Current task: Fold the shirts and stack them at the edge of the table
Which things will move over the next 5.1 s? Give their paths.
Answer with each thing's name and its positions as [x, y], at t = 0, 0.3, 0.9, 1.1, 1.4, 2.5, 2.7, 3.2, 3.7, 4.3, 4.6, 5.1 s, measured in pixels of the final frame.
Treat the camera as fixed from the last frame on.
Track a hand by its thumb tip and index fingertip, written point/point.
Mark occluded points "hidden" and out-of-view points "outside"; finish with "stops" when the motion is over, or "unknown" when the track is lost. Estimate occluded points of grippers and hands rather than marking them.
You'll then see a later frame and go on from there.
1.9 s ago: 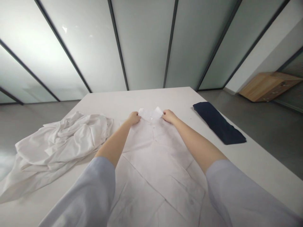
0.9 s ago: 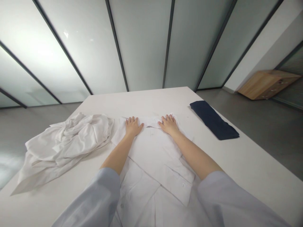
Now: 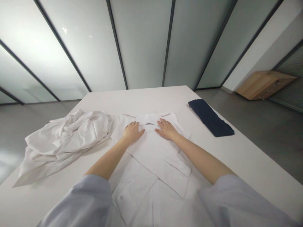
white collared shirt: [152, 167] [152, 158] [152, 137] [151, 133] [151, 125] stops
left hand: [144, 130]/[139, 124] [150, 134]/[143, 126] [148, 120]/[144, 116] [147, 122]/[143, 120] [145, 130]/[139, 123] [138, 131]/[136, 126] stops

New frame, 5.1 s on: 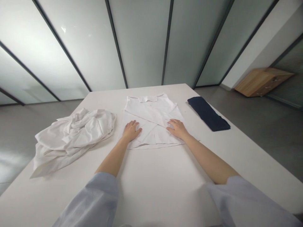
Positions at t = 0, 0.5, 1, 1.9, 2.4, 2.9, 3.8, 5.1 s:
white collared shirt: [152, 122] [154, 121] [153, 121] [153, 121] [153, 121] [153, 121] [153, 120] [155, 129]
left hand: [140, 129]/[139, 123] [139, 130]/[137, 129] [137, 135]/[137, 132] [136, 136]/[137, 133] [137, 138]/[137, 134] [147, 149]/[146, 139] [141, 144]/[146, 136] [116, 112]/[118, 113]
right hand: [168, 127]/[167, 123] [168, 127]/[168, 126] [170, 132]/[169, 132] [170, 132]/[168, 132] [171, 133]/[169, 133] [167, 137]/[166, 137] [172, 138]/[165, 135] [189, 104]/[187, 106]

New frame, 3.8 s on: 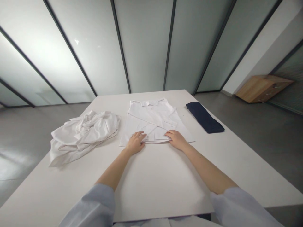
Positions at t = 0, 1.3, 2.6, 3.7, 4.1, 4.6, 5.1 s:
white collared shirt: [154, 122] [155, 130] [154, 132] [155, 133] [154, 128] [147, 127] [151, 131]
left hand: [142, 143]/[146, 136] [121, 114]/[122, 115] [142, 142]/[142, 135] unknown
right hand: [171, 139]/[164, 136] [186, 108]/[184, 110] [175, 123]/[176, 120] [175, 118]/[178, 116] [166, 131]/[166, 126] [162, 130]/[163, 124] [162, 129]/[165, 126]

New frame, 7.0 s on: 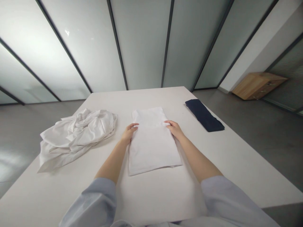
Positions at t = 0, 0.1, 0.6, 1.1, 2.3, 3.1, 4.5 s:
white collared shirt: [152, 139] [153, 139] [150, 137] [149, 102] [149, 125] [150, 126] [150, 130]
left hand: [139, 128]/[139, 124] [139, 128]/[139, 124] [136, 132]/[138, 129] [131, 96]/[134, 92] [135, 133]/[135, 132] [135, 134]/[137, 130] [143, 134]/[140, 127]
right hand: [167, 127]/[164, 123] [167, 127]/[164, 122] [167, 129]/[162, 123] [170, 94]/[166, 92] [167, 135]/[162, 129] [168, 132]/[164, 130] [161, 133]/[159, 127]

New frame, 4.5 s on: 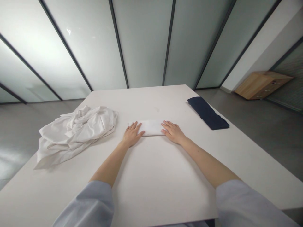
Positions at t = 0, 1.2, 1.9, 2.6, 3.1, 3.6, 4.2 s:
white collared shirt: [151, 128] [157, 129] [178, 121] [220, 89] [213, 101] [208, 110] [210, 111]
left hand: [144, 132]/[141, 124] [133, 128]/[129, 120] [134, 128]/[131, 121] [134, 128]/[131, 121] [134, 128]/[131, 121] [134, 129]/[131, 122] [135, 130]/[135, 126]
right hand: [163, 130]/[161, 125] [170, 132]/[171, 130] [187, 122]/[189, 123] [229, 84]/[231, 84] unknown

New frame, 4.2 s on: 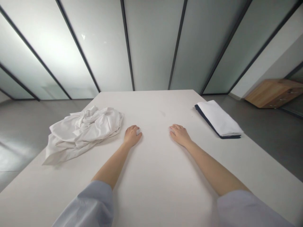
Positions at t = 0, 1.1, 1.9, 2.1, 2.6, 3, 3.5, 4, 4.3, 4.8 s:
crumpled white shirt: [86, 125] [86, 125] [89, 117] [125, 104] [169, 120] [166, 121] [163, 124] [159, 132] stops
left hand: [140, 133]/[139, 129] [126, 122]/[123, 115] [92, 105]/[95, 107] [133, 99]/[133, 96] [162, 137]/[158, 128] [149, 130]/[150, 122] [149, 128]/[148, 128] [141, 121]/[137, 113] [152, 129]/[149, 127] [148, 127]/[143, 127]
right hand: [171, 132]/[170, 128] [171, 132]/[169, 129] [170, 132]/[169, 129] [177, 126]/[176, 122] [178, 128]/[179, 123] [172, 131]/[173, 129] [174, 130]/[175, 126] [169, 133]/[169, 136] [171, 131]/[172, 126] [181, 128]/[183, 131]

